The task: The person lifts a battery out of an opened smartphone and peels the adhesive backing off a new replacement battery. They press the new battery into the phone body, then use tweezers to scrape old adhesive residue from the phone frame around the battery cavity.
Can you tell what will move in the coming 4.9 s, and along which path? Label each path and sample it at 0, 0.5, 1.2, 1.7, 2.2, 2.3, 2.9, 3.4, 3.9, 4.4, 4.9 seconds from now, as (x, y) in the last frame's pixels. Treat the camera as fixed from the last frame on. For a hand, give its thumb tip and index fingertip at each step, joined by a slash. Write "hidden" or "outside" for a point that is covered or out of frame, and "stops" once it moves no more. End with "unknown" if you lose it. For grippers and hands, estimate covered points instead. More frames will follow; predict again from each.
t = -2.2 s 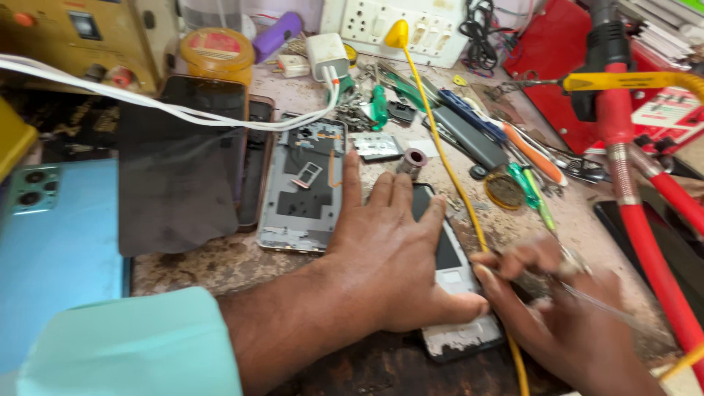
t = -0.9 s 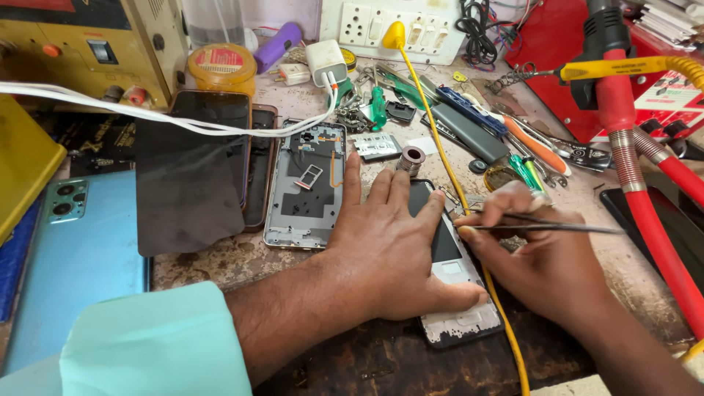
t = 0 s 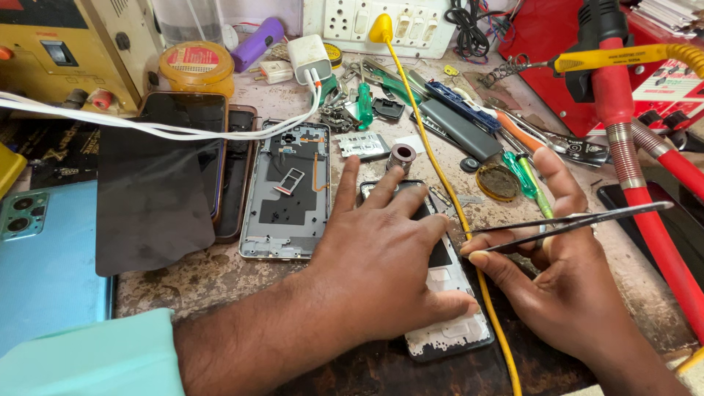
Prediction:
black metal tweezers: (572, 223) (572, 194) (527, 195) (542, 200) (531, 178) (549, 192) (549, 200) (541, 198) (534, 177) (539, 191) (536, 185)
left hand: (464, 312)/(440, 221) (464, 317)/(460, 257) (461, 313)/(420, 198) (463, 315)/(433, 215) (458, 307)/(432, 209) (459, 307)/(434, 209) (464, 308)/(432, 213) stops
right hand: (480, 255)/(539, 156) (493, 250)/(501, 204) (478, 259)/(492, 214) (470, 254)/(493, 212) (466, 235)/(484, 192) (477, 245)/(496, 200) (481, 258)/(499, 216) (469, 247)/(491, 209) (470, 227)/(492, 188) (473, 242)/(493, 205) (469, 237)/(489, 200)

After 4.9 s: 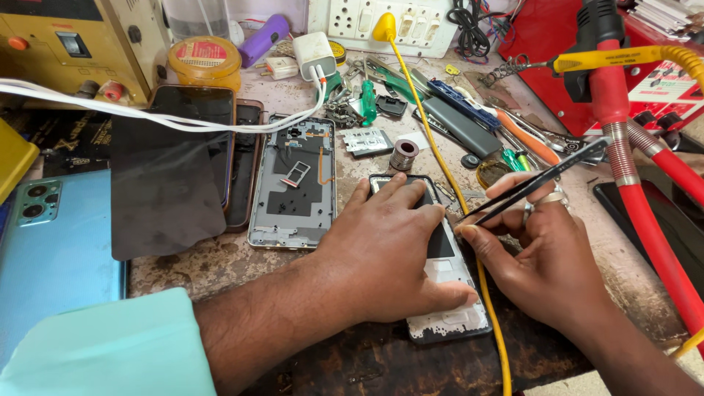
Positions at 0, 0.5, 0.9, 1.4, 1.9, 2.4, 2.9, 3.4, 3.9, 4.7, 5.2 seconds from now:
black metal tweezers: (533, 183) (524, 182) (527, 181) (533, 172) (518, 168) (527, 174) (519, 172) (523, 173) (538, 250) (526, 291) (499, 268)
left hand: (466, 301)/(432, 212) (463, 298)/(433, 205) (461, 297)/(433, 206) (459, 298)/(430, 208) (463, 299)/(432, 210) (465, 297)/(438, 205) (456, 295)/(432, 213) (461, 295)/(430, 206) (470, 299)/(425, 192) (471, 326)/(408, 186) (464, 320)/(407, 185)
right hand: (468, 233)/(488, 197) (464, 232)/(485, 196) (465, 230)/(489, 194) (463, 224)/(487, 187) (462, 223)/(484, 186) (463, 221)/(489, 181) (458, 216)/(479, 185) (462, 221)/(473, 204) (476, 237)/(471, 220) (472, 265)/(467, 245) (462, 265)/(455, 244)

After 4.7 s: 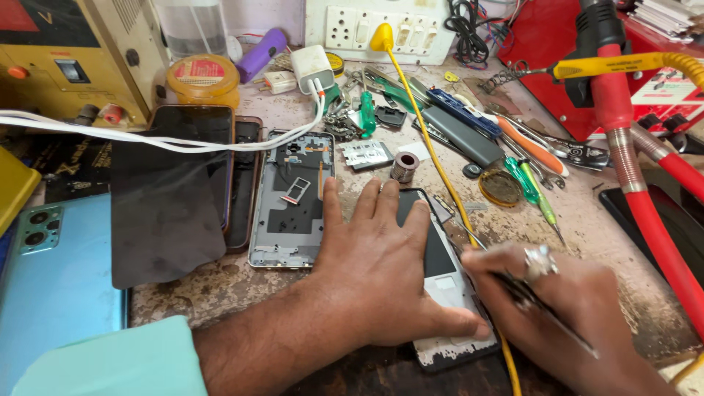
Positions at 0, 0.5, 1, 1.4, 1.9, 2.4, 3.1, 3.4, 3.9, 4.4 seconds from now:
black metal tweezers: (533, 300) (506, 277) (509, 299) (498, 267) (514, 274) (517, 259) (544, 250) (548, 257) (543, 272) (506, 270)
left hand: (479, 337)/(410, 195) (471, 332)/(409, 194) (471, 324)/(406, 195) (466, 329)/(399, 205) (476, 324)/(430, 198) (472, 327)/(420, 203) (471, 328)/(428, 204) stops
right hand: (477, 274)/(472, 253) (467, 275)/(459, 253) (456, 263)/(453, 248) (457, 260)/(454, 246) (463, 256)/(460, 242) (466, 251)/(462, 235) (479, 246)/(487, 239) (477, 254)/(501, 232) (469, 246)/(485, 248) (463, 258)/(470, 251)

